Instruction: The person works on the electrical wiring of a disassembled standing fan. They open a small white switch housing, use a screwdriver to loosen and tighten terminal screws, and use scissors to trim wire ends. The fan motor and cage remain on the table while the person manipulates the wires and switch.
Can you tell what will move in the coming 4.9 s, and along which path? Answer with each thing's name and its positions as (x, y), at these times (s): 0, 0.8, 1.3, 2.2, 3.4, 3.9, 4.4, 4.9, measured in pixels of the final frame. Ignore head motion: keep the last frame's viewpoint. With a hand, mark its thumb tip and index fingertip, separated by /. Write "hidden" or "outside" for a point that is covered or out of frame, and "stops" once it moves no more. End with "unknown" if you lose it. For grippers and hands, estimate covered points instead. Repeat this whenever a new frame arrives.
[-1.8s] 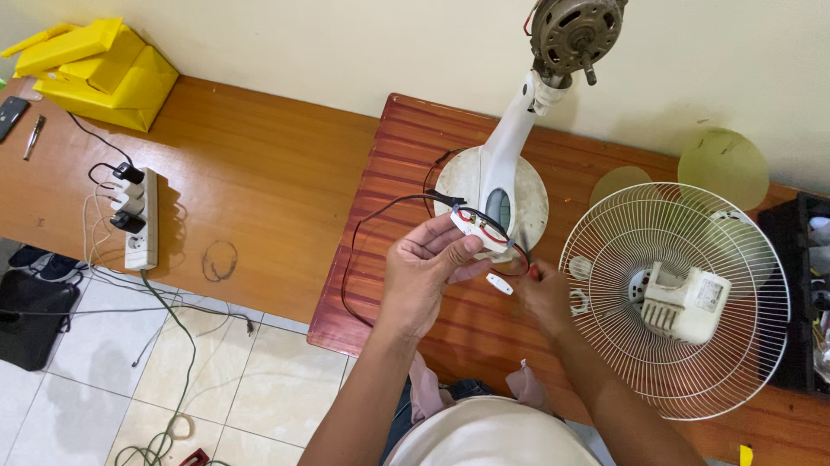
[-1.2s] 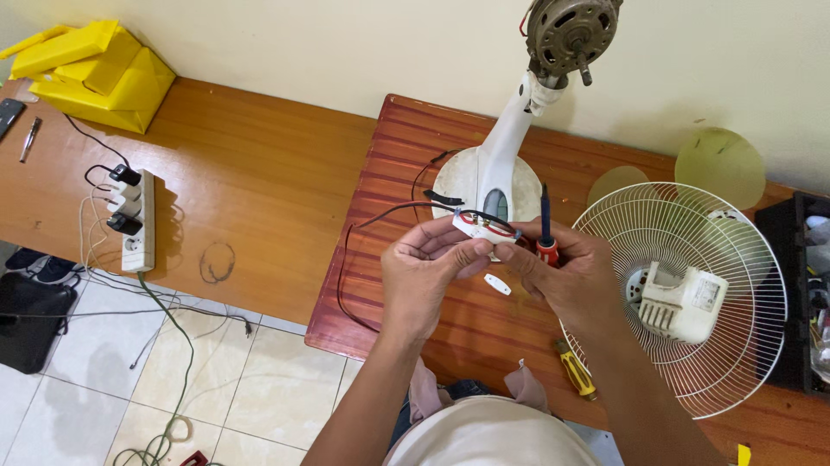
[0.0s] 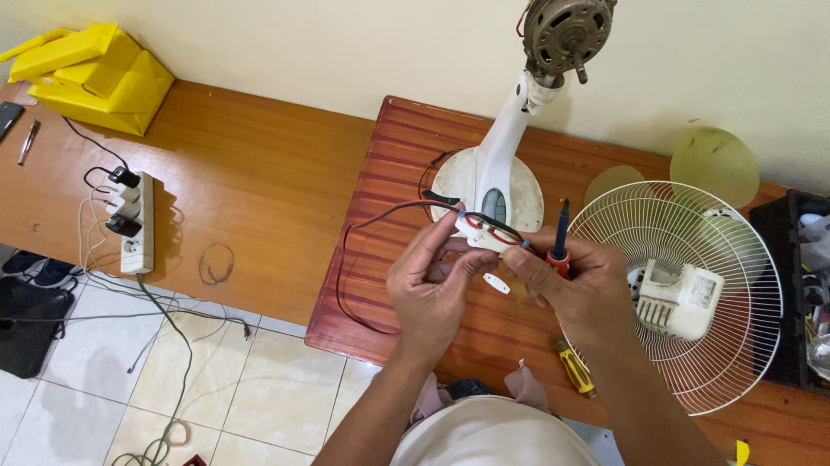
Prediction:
white switch housing: (489, 234) (493, 236) (490, 231) (474, 243) (484, 257) stops
red, white and blue screwdriver: (559, 256) (567, 259) (562, 255) (550, 250) (539, 248) (542, 248) (555, 250) (553, 262)
left hand: (476, 252)/(459, 212) (470, 250)/(462, 211) (491, 258)/(462, 209) (473, 254)/(463, 207) (476, 262)/(478, 221) (480, 264)/(481, 223) (477, 267)/(475, 218) (477, 264)/(478, 216)
right hand: (515, 258)/(512, 243) (520, 259)/(521, 237) (522, 252)/(514, 246) (499, 257)/(504, 245) (506, 259)/(496, 236) (508, 261)/(497, 241) (511, 262)/(506, 242) (506, 273)/(503, 249)

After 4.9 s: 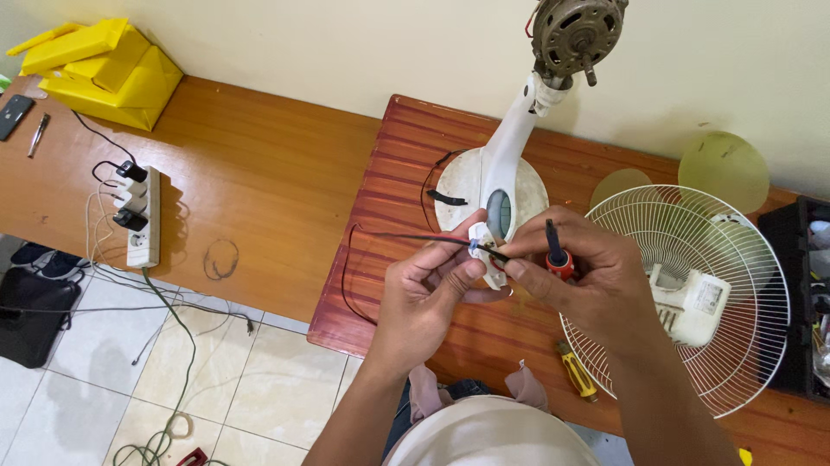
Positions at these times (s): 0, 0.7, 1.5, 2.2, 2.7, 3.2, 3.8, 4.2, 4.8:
white switch housing: (488, 255) (497, 252) (502, 240) (498, 214) (488, 203) (488, 207) (482, 204) (481, 207) (486, 200)
red and black wire: (355, 229) (341, 246) (354, 232) (344, 230) (336, 233) (334, 239) (330, 241) (328, 251) (323, 262)
red, white and blue screwdriver: (559, 261) (574, 280) (569, 288) (584, 247) (597, 255) (591, 256) (585, 254) (576, 258) (571, 255)
left hand: (482, 261)/(484, 214) (486, 272)/(473, 245) (475, 252)/(481, 236) (471, 234)/(476, 214) (470, 226)/(472, 205) (467, 227)/(475, 212) (464, 222)/(472, 209) (475, 231)/(467, 206) (468, 216)/(473, 194)
right hand: (511, 271)/(508, 247) (517, 283)/(525, 257) (518, 282)/(532, 255) (577, 270)/(580, 223) (603, 262)/(608, 238) (614, 262)/(601, 247) (589, 268)/(593, 233) (600, 261)/(578, 255) (569, 271)/(571, 232)

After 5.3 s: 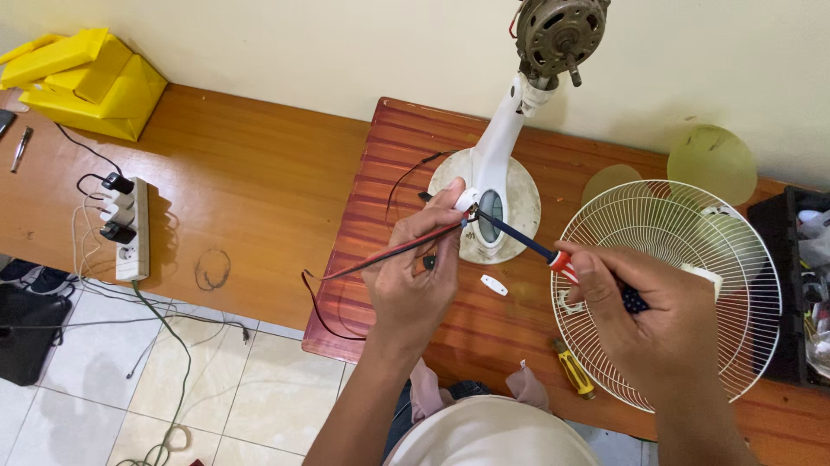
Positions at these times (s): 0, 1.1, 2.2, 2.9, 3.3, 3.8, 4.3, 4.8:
white switch housing: (468, 203) (470, 208) (489, 216) (498, 218) (489, 222) (488, 230) (496, 227) (498, 222)
red and black wire: (305, 273) (311, 261) (318, 254) (325, 244) (334, 238) (333, 249) (339, 250) (327, 259)
red, white and blue screwdriver: (560, 261) (559, 268) (608, 244) (563, 230) (569, 230) (568, 258) (569, 271) (575, 245)
left hand: (459, 222)/(453, 208) (465, 230)/(454, 223) (484, 247)/(463, 229) (497, 250)/(470, 225) (479, 250)/(454, 224) (480, 259)/(456, 234) (482, 257)/(477, 218) (492, 250)/(484, 213)
right hand: (574, 263)/(567, 244) (585, 267)/(565, 277) (561, 247)/(557, 233) (518, 231)/(518, 216) (531, 234)/(520, 223) (519, 275)/(525, 246) (521, 283)/(528, 249) (527, 246)/(536, 230)

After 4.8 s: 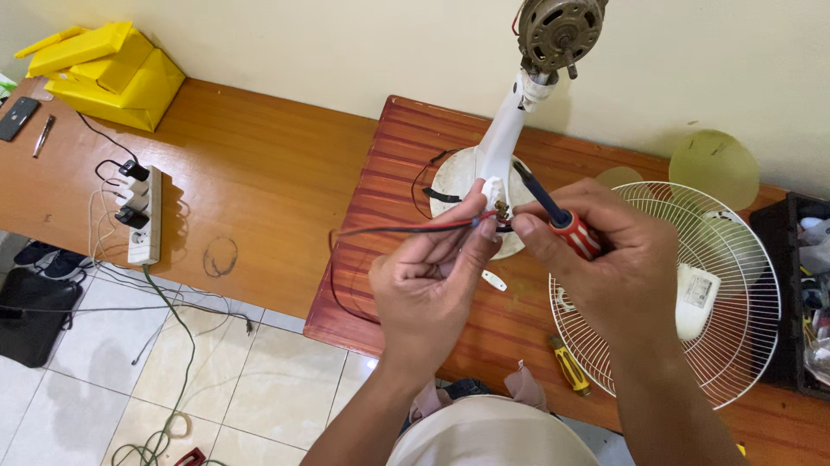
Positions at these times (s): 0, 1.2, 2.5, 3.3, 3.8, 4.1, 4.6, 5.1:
white switch housing: (495, 203) (474, 192) (476, 193) (494, 202) (498, 197) (509, 203) (511, 200) (507, 220)
red and black wire: (332, 233) (316, 245) (314, 249) (326, 235) (339, 227) (340, 228) (340, 228) (356, 216)
red, white and blue screwdriver: (568, 227) (602, 262) (583, 258) (597, 237) (569, 236) (571, 241) (554, 237) (553, 236)
left hand: (488, 229)/(482, 195) (471, 222)/(461, 198) (468, 220)/(459, 198) (476, 233)/(470, 202) (483, 237)/(488, 209) (493, 247)/(497, 219) (493, 247)/(496, 215) (491, 249)/(505, 224)
right hand: (522, 227)/(531, 213) (613, 277)/(614, 236) (576, 283)/(590, 229) (549, 242)/(556, 223) (527, 250)/(533, 216) (520, 251)/(530, 211) (518, 239)/(521, 221) (511, 247)/(512, 228)

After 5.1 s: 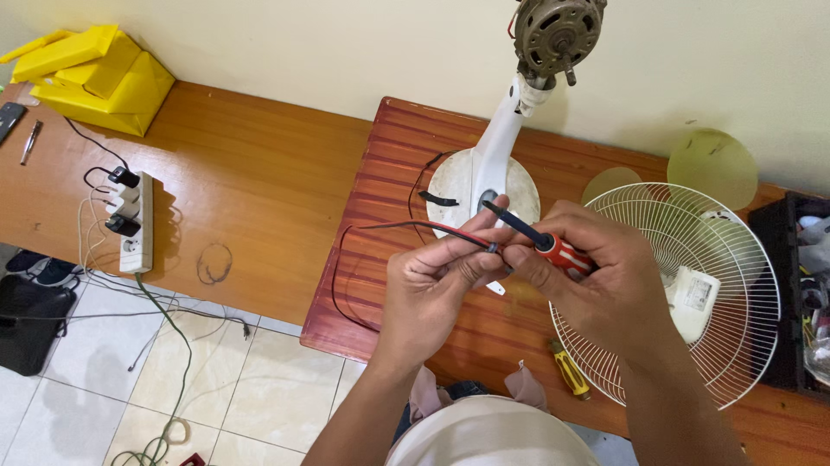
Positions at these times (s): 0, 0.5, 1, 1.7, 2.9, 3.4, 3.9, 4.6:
white switch housing: (503, 229) (506, 230) (512, 233) (493, 277) (511, 280) (498, 279) (479, 268) (504, 262)
red and black wire: (349, 228) (369, 219) (383, 218) (391, 215) (382, 234) (387, 233) (370, 229) (401, 230)
red, white and blue screwdriver: (551, 246) hidden hidden hidden (571, 278) (623, 275) (555, 272) (534, 292)
left hand: (487, 258)/(501, 233) (485, 252)/(500, 231) (487, 257)/(506, 246) (484, 256)/(502, 244) (505, 276)/(507, 260) (511, 282)/(508, 269) (509, 272)/(508, 260) (492, 255)/(486, 251)
right hand: (508, 257)/(509, 238) (509, 264)/(499, 239) (502, 271)/(503, 259) (499, 277)/(499, 272) (522, 272)/(525, 262) (567, 260)/(552, 250) (529, 260)/(527, 265) (500, 316)/(519, 286)

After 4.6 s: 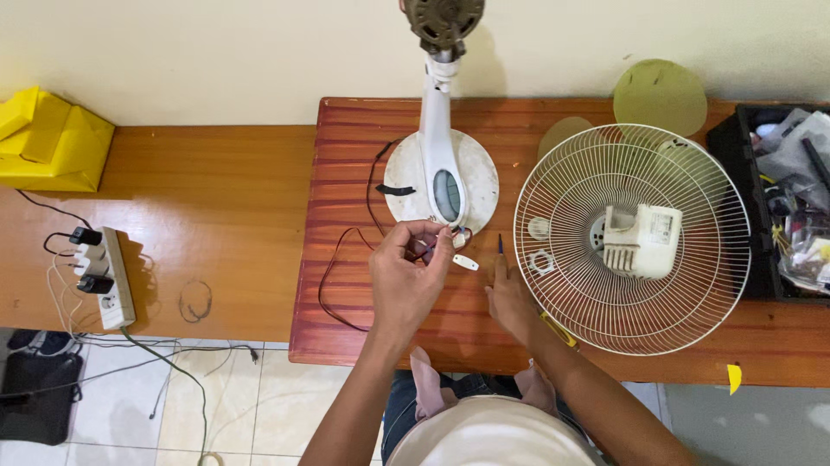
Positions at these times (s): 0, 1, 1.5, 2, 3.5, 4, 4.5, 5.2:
white switch housing: (460, 238) hidden hidden hidden (540, 200) (566, 213) (538, 253) (452, 283)
red and black wire: (353, 229) (464, 203) (464, 219) (458, 212) (471, 217) (466, 230) (403, 241) (341, 256)
red, white and blue screwdriver: (501, 260) (486, 272) (486, 272) (486, 272) (486, 272) (486, 272) (486, 272) hidden
black-handled scissors: hidden hidden hidden hidden hidden (685, 251) (547, 291) (512, 293)
left hand: (447, 234)/(442, 231) (506, 189)/(497, 193) (504, 195)/(497, 198) (499, 195)/(491, 198) (538, 213)/(529, 207) (555, 232)/(546, 220) (515, 275)/(510, 258) (467, 284)/(458, 265)
right hand: (489, 290)/(501, 257) (780, 244)/(785, 239) (770, 221)/(775, 226) (797, 226)/(794, 223) unknown

